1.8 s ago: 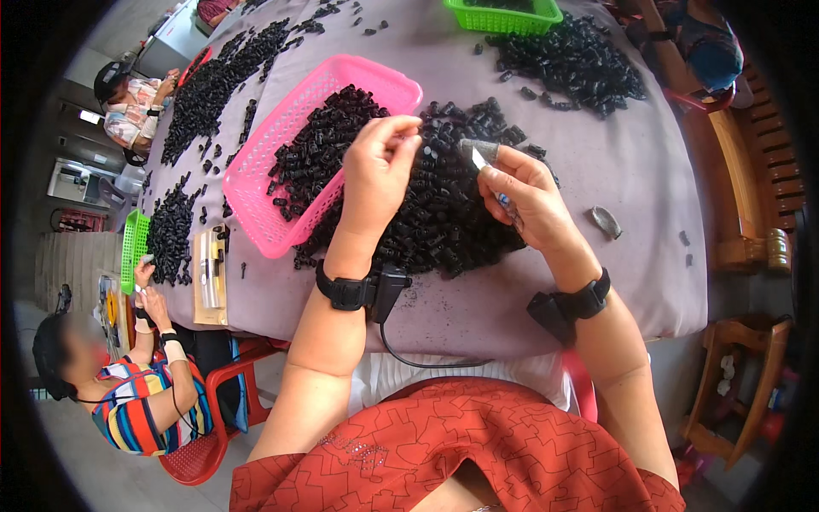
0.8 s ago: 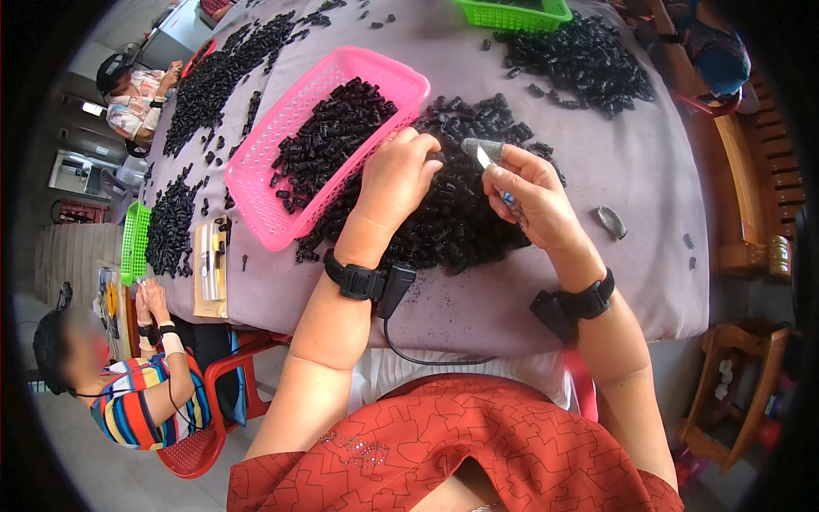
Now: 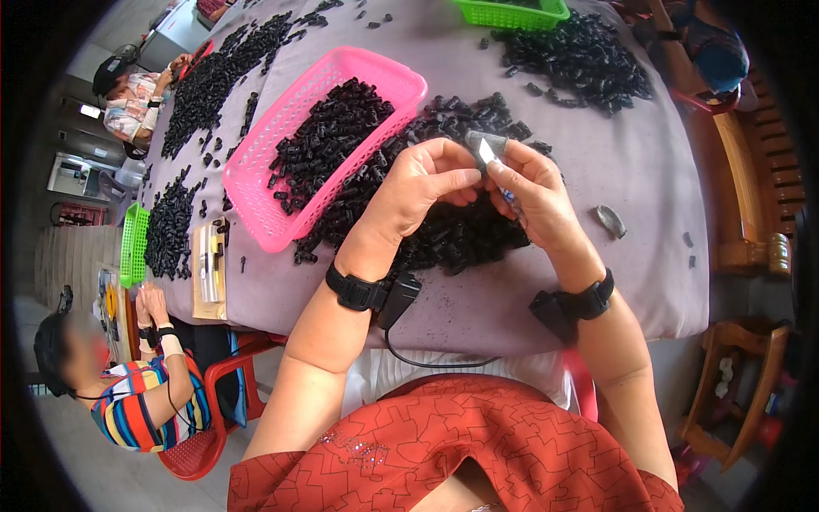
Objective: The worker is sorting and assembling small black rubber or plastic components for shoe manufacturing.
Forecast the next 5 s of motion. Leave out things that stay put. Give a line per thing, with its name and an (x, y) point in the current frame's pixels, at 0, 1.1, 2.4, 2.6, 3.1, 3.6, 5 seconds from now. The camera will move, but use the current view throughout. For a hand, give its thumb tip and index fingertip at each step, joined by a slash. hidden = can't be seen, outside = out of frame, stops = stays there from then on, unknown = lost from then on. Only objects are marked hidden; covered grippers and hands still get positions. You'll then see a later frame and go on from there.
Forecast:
small trimming knife: (504, 186) (487, 198) (505, 189) (504, 189) (493, 193) (491, 198) (492, 200)
small black rubber piece: (482, 174) (460, 157) (447, 148) (443, 147) (455, 151) (461, 158) (465, 169)
left hand: (474, 173)/(475, 165) (450, 149)/(456, 133) (433, 137)/(449, 129) (429, 135)/(444, 129) (442, 142)/(454, 130) (451, 147)/(465, 133) (455, 153)/(472, 138)
right hand: (492, 159)/(479, 155) (475, 185)/(460, 150) (492, 161)/(478, 157) (491, 163)/(477, 155) (481, 176)/(468, 147) (478, 181)/(462, 154) (481, 183)/(462, 162)

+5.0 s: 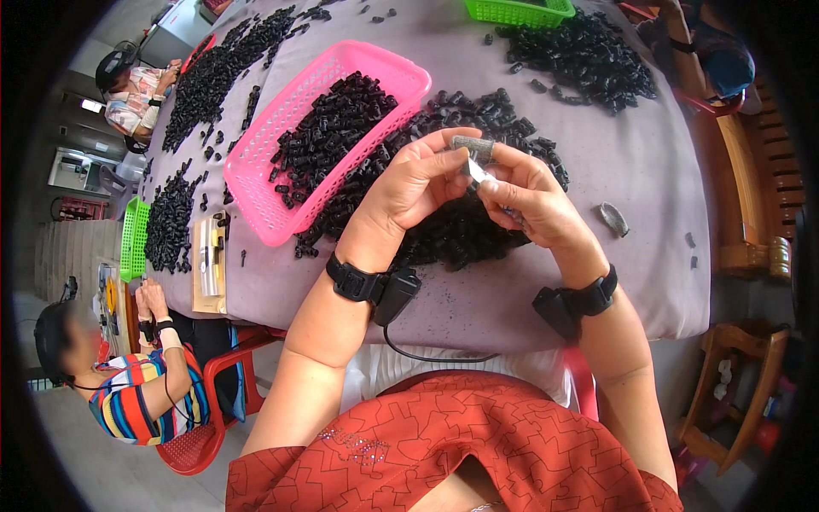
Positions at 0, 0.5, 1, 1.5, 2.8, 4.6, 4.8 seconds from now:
small trimming knife: (495, 196) (504, 190) (495, 192) (514, 181) (514, 182) (492, 193) (494, 193)
small black rubber piece: hidden hidden hidden hidden (477, 184) (469, 158) (469, 158)
left hand: (459, 148)/(476, 133) (460, 152)/(478, 136) (459, 146)/(475, 136) (364, 99)/(407, 84) (472, 192)/(476, 174) (456, 148)/(469, 134) (455, 146)/(469, 134)
right hand: (485, 178)/(465, 157) (490, 169)/(470, 157) (485, 176)/(465, 153) (502, 153)/(490, 146) (502, 153)/(490, 149) (479, 179)/(466, 143) (482, 179)/(465, 145)

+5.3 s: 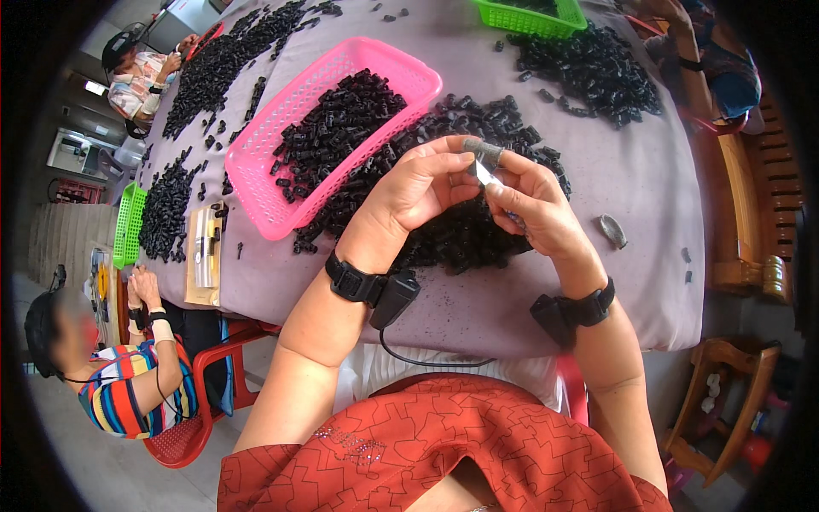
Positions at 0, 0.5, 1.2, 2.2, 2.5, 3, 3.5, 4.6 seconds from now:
small trimming knife: (500, 198) (500, 201) (500, 202) (504, 204) (510, 196) (495, 179) (493, 183) (564, 456)
left hand: (461, 153)/(477, 140) (461, 151)/(477, 140) (467, 155)/(487, 142) (469, 156)/(487, 147) (470, 150)/(474, 133) (394, 109)/(390, 93) (468, 156)/(474, 146) outside
right hand: (490, 180)/(473, 157) (488, 186)/(471, 148) (488, 190)/(470, 148) (491, 188)/(471, 152) (502, 172)/(484, 158) (503, 169)/(492, 154) (503, 171)/(488, 144) unknown

